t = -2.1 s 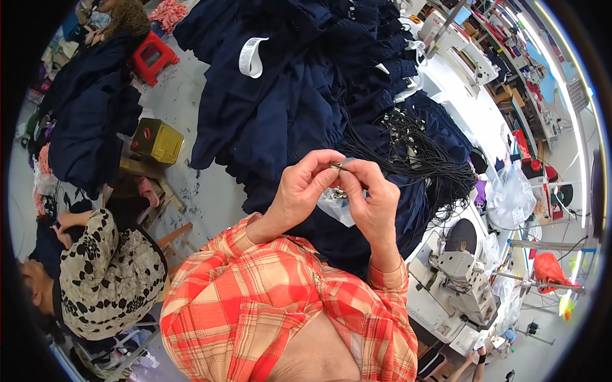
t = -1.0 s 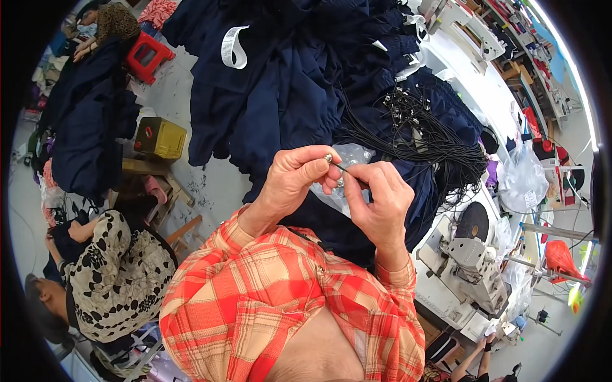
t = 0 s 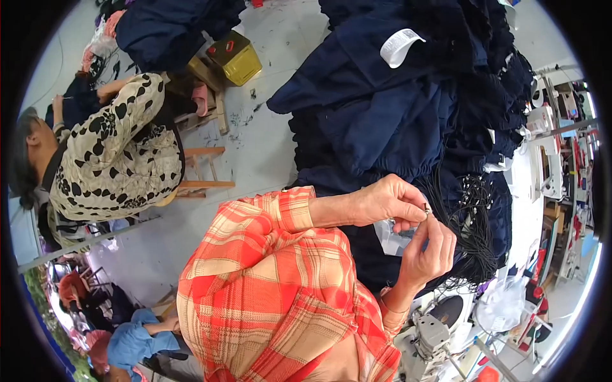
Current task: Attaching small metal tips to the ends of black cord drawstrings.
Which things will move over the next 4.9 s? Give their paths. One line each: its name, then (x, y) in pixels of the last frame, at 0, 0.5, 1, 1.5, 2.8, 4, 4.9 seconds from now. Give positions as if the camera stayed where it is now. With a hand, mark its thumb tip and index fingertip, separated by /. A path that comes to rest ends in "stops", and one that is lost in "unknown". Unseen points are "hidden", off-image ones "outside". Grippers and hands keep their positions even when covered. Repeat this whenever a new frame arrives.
black cord drawstring: (429, 214) (427, 222) hidden hidden (444, 237) hidden (431, 227)
small metal tip: (427, 207) (426, 218) (420, 210) (414, 201) (424, 225) (418, 222) (426, 221)
left hand: (421, 217)/(426, 219) (420, 224)/(427, 216) (406, 217)/(418, 210) (410, 208)/(423, 201) (422, 231)/(429, 228) (417, 234)/(426, 228) (423, 218)/(429, 217)
right hand: (429, 218)/(431, 215) (425, 223)/(428, 220) (414, 216)/(421, 213) (422, 211)/(426, 209) (458, 250)/(463, 245) (434, 236)/(439, 235) (429, 230)/(437, 225)

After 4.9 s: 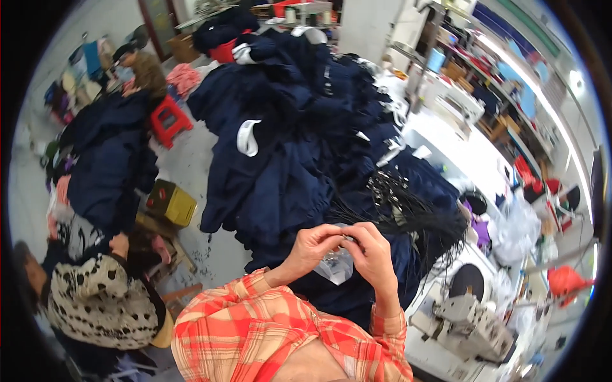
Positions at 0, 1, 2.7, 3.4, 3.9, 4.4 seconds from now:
black cord drawstring: (348, 238) (372, 230) (337, 220) (304, 223) (309, 214) (303, 222)
small metal tip: (344, 237) hidden (295, 211) hidden hidden hidden
left hand: (339, 237)/(345, 233) (325, 232)/(330, 234) (289, 215)/(306, 203) (312, 227)/(327, 223) (315, 221)/(321, 214) (315, 227)/(322, 220)
right hand: (345, 241)/(346, 233) (377, 231)/(380, 224) (342, 220)/(341, 217) (317, 227)/(315, 220) (322, 223)/(324, 220) (317, 229)/(320, 228)

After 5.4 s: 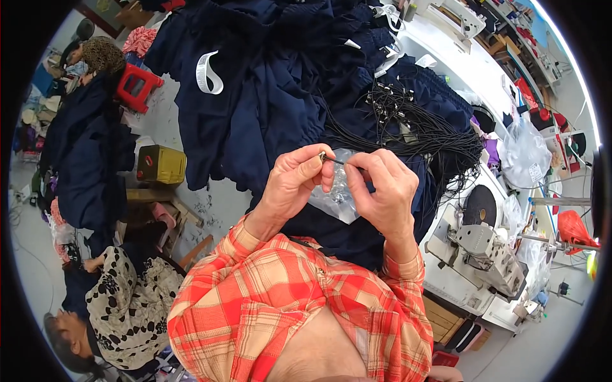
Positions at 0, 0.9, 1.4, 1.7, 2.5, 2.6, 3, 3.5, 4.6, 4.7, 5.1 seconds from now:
black cord drawstring: (338, 161) (338, 165) (342, 166) (343, 166) (370, 172) (372, 175) (361, 177) (354, 178) (351, 177) (347, 178) (354, 176)
small metal tip: (323, 156) (328, 160) (334, 165) (337, 166) (363, 172) (366, 175) (354, 178) (349, 177) (345, 175) (339, 176) (347, 175)
left hand: (317, 156)/(333, 154) (328, 169)/(337, 156) (333, 173)/(338, 159) (333, 174)/(338, 160) (358, 178)/(365, 165) (361, 182)/(366, 169) (350, 184)/(355, 169) (347, 183)/(351, 171) (341, 180)/(351, 172) (337, 182)/(347, 172) (343, 181)/(347, 169)
right hand: (353, 164)/(356, 163) (349, 167)/(353, 164) (347, 168)/(350, 165) (346, 167)/(349, 165) (369, 173)/(372, 174) (370, 176)/(372, 175) (358, 181)/(361, 179) (354, 182)/(356, 178) (354, 180)/(359, 177) (349, 181)/(355, 179) (357, 177)/(359, 172)

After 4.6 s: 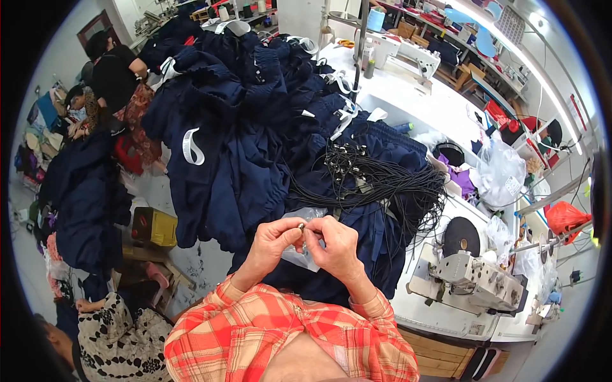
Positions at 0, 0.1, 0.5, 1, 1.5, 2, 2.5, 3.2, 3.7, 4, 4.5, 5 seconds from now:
black cord drawstring: (305, 227) (301, 229) (306, 225) (311, 223) (307, 222) (310, 228) (306, 213) (311, 212) (318, 222) (324, 218) (323, 212) (320, 221)
small metal tip: (301, 226) (297, 228) (301, 226) (306, 224) (301, 224) (304, 229) (302, 214) (308, 218) (306, 219) (306, 219) (304, 220) (308, 224)
left hand: (298, 231)/(307, 224) (295, 233)/(303, 224) (298, 231)/(301, 221) (306, 230)/(304, 219) (303, 229)/(302, 218) (303, 233)/(306, 223) (300, 218)/(309, 209) (302, 219)/(312, 217) (311, 219)/(320, 219) (308, 216)/(319, 215) (307, 227)/(310, 215) (309, 231)/(315, 222)
right hand: (308, 230)/(311, 226) (304, 231)/(307, 228) (310, 227)/(309, 221) (314, 225)/(312, 217) (309, 220)/(308, 217) (311, 228)/(312, 224) (306, 214)/(308, 213) (313, 214)/(316, 207) (315, 217)/(311, 214) (321, 217)/(315, 216) (315, 216)/(310, 211) (326, 217)/(329, 209)

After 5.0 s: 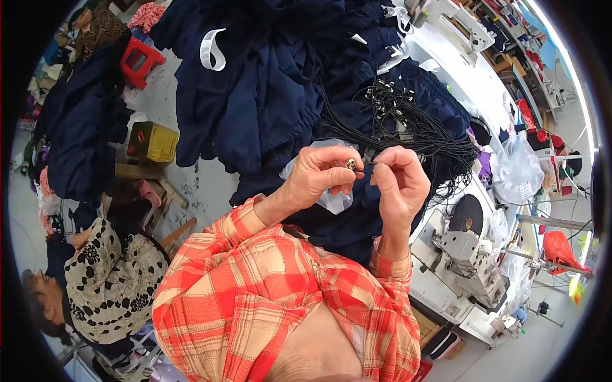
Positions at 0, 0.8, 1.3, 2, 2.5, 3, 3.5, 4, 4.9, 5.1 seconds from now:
black cord drawstring: (368, 165) (363, 178) (365, 179) (369, 184) (384, 181) (368, 178) (363, 179) hidden hidden (359, 169)
small metal tip: (351, 165) (355, 175) (359, 180) (355, 178) (359, 173) (359, 174) (356, 176) (353, 172) (347, 164) (352, 166)
left hand: (352, 174)/(358, 164) (358, 185)/(362, 173) (359, 190)/(361, 177) (356, 189)/(361, 182) (356, 172)/(366, 176) (356, 177)/(365, 176) (356, 182)/(365, 180) (344, 173)/(353, 168) (345, 167)/(353, 164) (343, 164)/(352, 162)
right hand: (379, 164)/(384, 156) (370, 176)/(372, 171) (372, 178)/(374, 172) (376, 183)/(384, 179) (386, 177)/(389, 177) (380, 178)/(384, 176) (372, 180)/(376, 179) (359, 176)/(358, 168) (358, 167)/(361, 165) (355, 172)/(357, 157)

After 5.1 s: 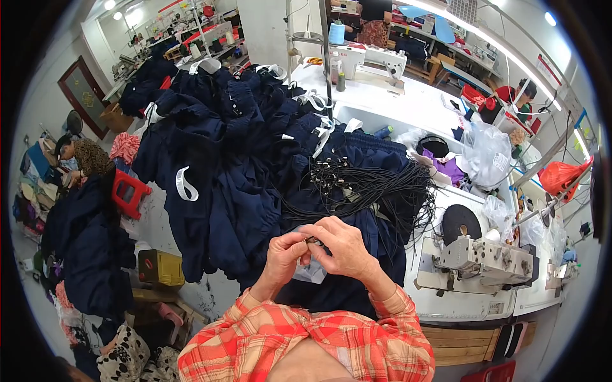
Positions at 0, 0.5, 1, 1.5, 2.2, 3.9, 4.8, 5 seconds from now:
black cord drawstring: (316, 241) (316, 242) (314, 237) (307, 230) (325, 227) hidden hidden hidden
small metal tip: (309, 241) (308, 240) (311, 238) (325, 232) (335, 222) hidden hidden hidden
left hand: (302, 242)/(310, 238) (301, 237)/(313, 236) (305, 238)/(312, 233) (289, 229)/(296, 227) (316, 232)/(321, 224) (314, 255)/(315, 243) (313, 261)/(314, 256) (304, 273)/(308, 265)
right hand: (312, 245)/(307, 232) (312, 246)/(309, 233) (313, 242)/(313, 232) (321, 239)/(324, 225) (332, 229)/(328, 215) (293, 202)/(295, 196) (300, 196)/(298, 193) (305, 190)/(302, 191)

